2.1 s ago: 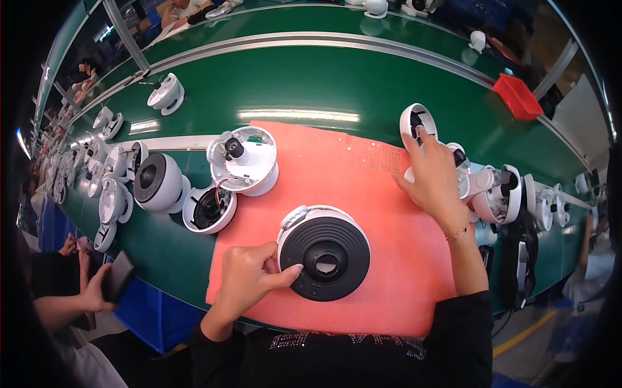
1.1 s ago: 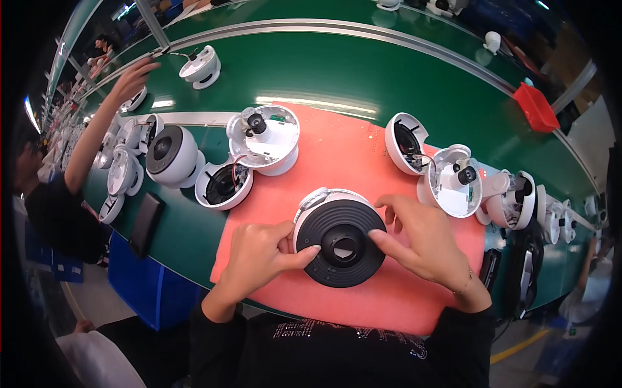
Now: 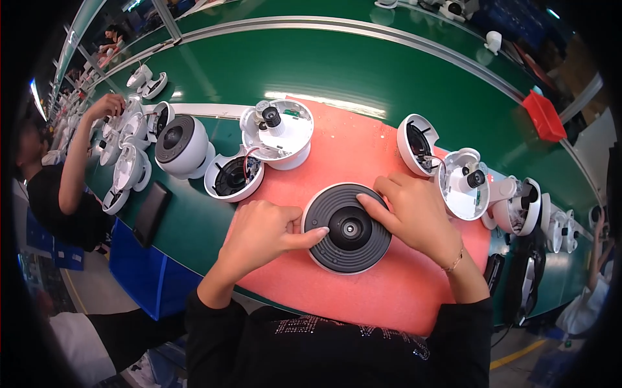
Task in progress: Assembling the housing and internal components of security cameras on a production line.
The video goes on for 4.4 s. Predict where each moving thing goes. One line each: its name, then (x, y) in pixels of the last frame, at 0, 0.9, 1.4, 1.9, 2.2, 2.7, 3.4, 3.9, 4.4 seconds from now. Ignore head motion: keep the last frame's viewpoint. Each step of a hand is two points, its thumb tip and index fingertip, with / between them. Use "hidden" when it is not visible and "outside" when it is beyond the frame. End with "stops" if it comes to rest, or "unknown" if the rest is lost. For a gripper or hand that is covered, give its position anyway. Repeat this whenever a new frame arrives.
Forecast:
white dome camera with black face: (347, 228) (352, 236) (348, 234) (355, 239) (405, 250) (372, 245) (347, 245) (403, 240) hidden
left hand: (322, 233)/(289, 237) (323, 228)/(287, 240) (324, 230)/(288, 240) (334, 231)/(337, 219) (360, 265)/(344, 179) (370, 211)/(374, 222) (380, 239)/(378, 216) (385, 268)/(375, 180) (334, 159)/(341, 94)
right hand: (364, 202)/(384, 199) (355, 271)/(345, 191) (365, 269)/(346, 199) (362, 241)/(369, 187) (377, 245)/(394, 178) (375, 290)/(401, 185) (382, 274)/(394, 188) (402, 254)/(426, 189) (415, 217)/(456, 97)

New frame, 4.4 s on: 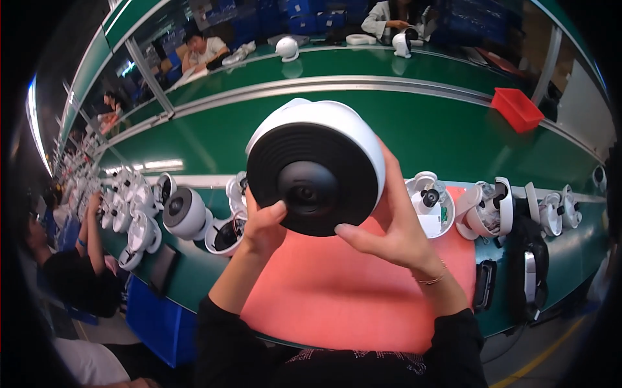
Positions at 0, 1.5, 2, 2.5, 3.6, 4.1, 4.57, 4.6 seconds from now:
white dome camera with black face: (314, 169) (348, 128) (503, 133) stops
white camera body with lens and stand: (430, 205) (430, 205) (430, 205) (407, 254) (391, 250) (389, 244) (383, 246) (384, 247)
white camera front cover with black face: hidden (376, 180) (377, 250) (441, 271) (408, 281) (405, 279) (406, 274) (406, 275)
left hand: (279, 209)/(287, 159) (329, 120)/(329, 129) (373, 176)/(371, 163) (390, 261)/(408, 224) (370, 295)/(378, 267) (383, 290)/(353, 274) (382, 279)/(350, 274) (381, 280)/(349, 273)
right hand: (340, 241)/(369, 136) (349, 189)/(345, 162) (378, 284)/(359, 263) (464, 283)/(470, 253) (434, 280)/(430, 254) (427, 258)/(435, 263) (430, 246)/(438, 261) (431, 248)/(439, 261)

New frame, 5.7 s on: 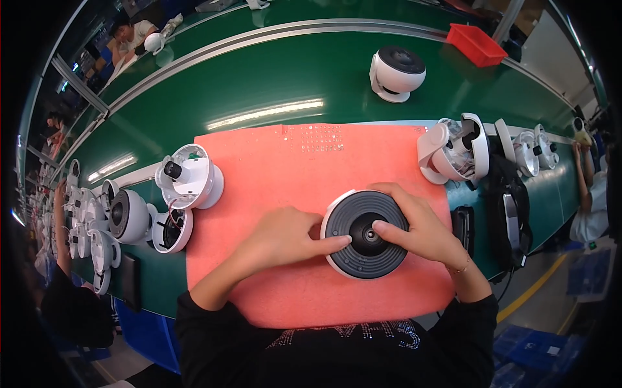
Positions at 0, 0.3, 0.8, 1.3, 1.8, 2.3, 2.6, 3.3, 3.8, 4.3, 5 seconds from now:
white camera body with lens and stand: (332, 213) (360, 187) (342, 143) (327, 54) (354, 82) (352, 52) (307, 59) (320, 59) (341, 66) (338, 89) (356, 75)
white camera front cover with black face: (366, 234) (368, 228) (348, 192) (293, 106) (316, 85) (308, 87) (274, 114) (300, 107) (361, 116) (379, 95) (384, 129)
left hand: (341, 248)/(305, 240) (351, 246)/(340, 193) (325, 205)/(316, 157) (259, 122)/(273, 103) (299, 103)/(308, 98) (292, 124)/(287, 91) (226, 87)/(263, 65) (238, 78)/(279, 73) (239, 80)/(299, 67) (329, 80)/(327, 61) (372, 148)/(365, 73)
right hand: (373, 230)/(378, 190) (364, 230)/(377, 174) (350, 185)/(359, 121) (315, 127)/(342, 56) (335, 93)/(348, 83) (326, 109)/(354, 57) (298, 146)/(345, 49) (311, 129)/(354, 57) (419, 84)/(369, 61) (399, 74)/(360, 73) (402, 103)/(377, 72)

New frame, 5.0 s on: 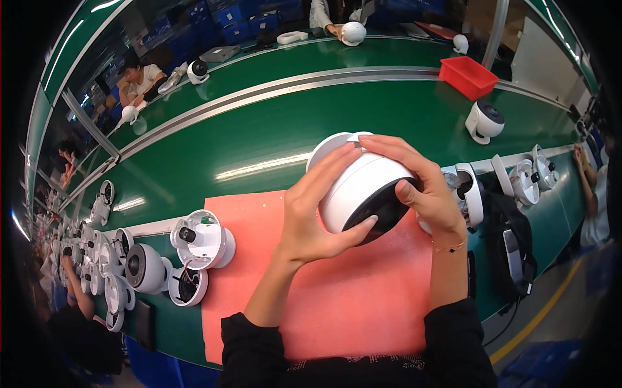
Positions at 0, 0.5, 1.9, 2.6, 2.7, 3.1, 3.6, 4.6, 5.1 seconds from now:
white camera body with lens and stand: (348, 167) (354, 169) (366, 165) (381, 163) (377, 162) (344, 168) (309, 153) (339, 149) (337, 178)
white camera front cover with black face: (377, 206) (379, 211) (385, 217) (392, 215) (392, 208) (328, 142) (299, 135) (332, 126) (322, 152)
left hand: (368, 220)/(359, 152) (367, 226)/(362, 158) (367, 231)/(364, 174) (371, 234)/(376, 163) (378, 240)/(366, 155) (324, 157)/(305, 148) (289, 140)/(282, 144) (336, 132)/(312, 135) (324, 170)/(298, 164)
right hand: (391, 183)/(370, 150) (387, 196)/(371, 157) (380, 240)/(393, 120) (392, 245)/(405, 117) (420, 202)/(406, 114) (430, 162)/(435, 134) (420, 189)/(423, 157) (431, 183)/(432, 161) (368, 232)/(374, 146)

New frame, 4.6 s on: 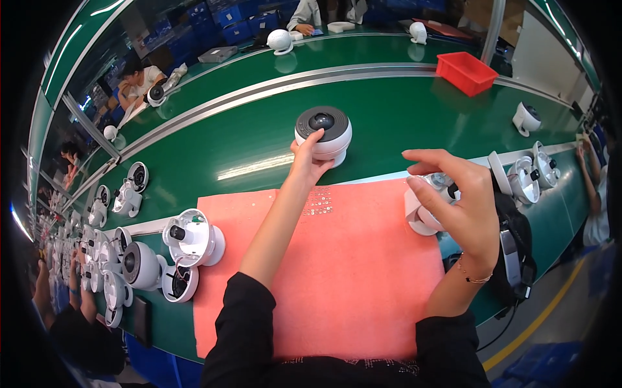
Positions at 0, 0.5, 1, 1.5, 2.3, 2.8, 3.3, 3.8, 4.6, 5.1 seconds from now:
white camera body with lens and stand: (328, 147) (321, 178) (298, 164) (287, 246) (280, 235) (280, 241) (283, 224) (297, 222) (326, 236) (325, 236)
white camera front cover with black face: (322, 125) (306, 151) (273, 141) (314, 234) (318, 234) (309, 243) (311, 250) (318, 250) (337, 287) (313, 298)
left hand: (323, 130)/(303, 134) (306, 170)/(284, 164) (268, 156)/(269, 155) (298, 255)/(291, 240) (300, 269)/(287, 229) (306, 268)/(303, 246) (311, 276)/(312, 244) (306, 266)/(315, 253) (319, 267)/(316, 266) (317, 266)/(315, 268)
right hand: (411, 181)/(414, 158) (348, 232)/(351, 143) (331, 234)/(340, 135) (329, 276)/(295, 207) (336, 223)/(330, 171) (335, 219)/(316, 189) (334, 226)/(314, 197) (347, 233)/(321, 197) (276, 321)/(271, 310) (390, 278)/(390, 247)

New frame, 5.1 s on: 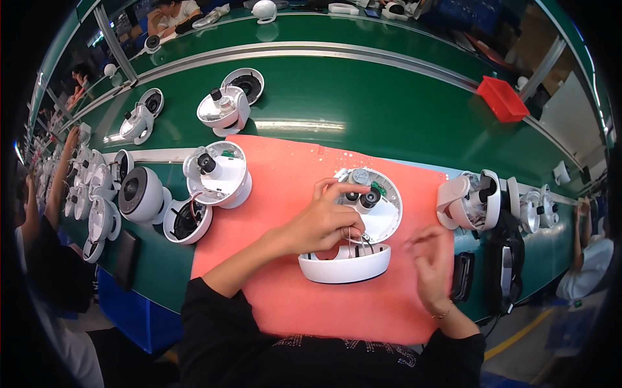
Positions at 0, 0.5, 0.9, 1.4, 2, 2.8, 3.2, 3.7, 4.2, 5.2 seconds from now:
white camera body with lens and stand: (371, 204) (372, 204) (373, 204) (360, 189) (338, 187) (351, 181) (360, 193) (357, 180) (343, 181) (334, 187)
white camera front cover with black face: (344, 264) (345, 269) (354, 263) (377, 233) (370, 212) (361, 222) (364, 233) (366, 220) (365, 214) (366, 208)
left hand: (355, 232)/(354, 233) (355, 234)/(355, 236) (354, 242)/(359, 235) (330, 233)/(340, 223) (333, 206)/(336, 166) (338, 242)/(317, 226) (332, 254)/(323, 229) (342, 245)/(326, 232) (338, 234)/(319, 235) (343, 227)/(318, 236)
right hand: (418, 258)/(429, 229) (342, 285)/(342, 259) (374, 287)/(379, 255) (396, 213)/(390, 187) (367, 191)/(355, 168) (370, 212)/(382, 176) (393, 249)/(412, 223) (383, 209)/(397, 191) (372, 186)/(387, 187) (373, 160)/(381, 163)

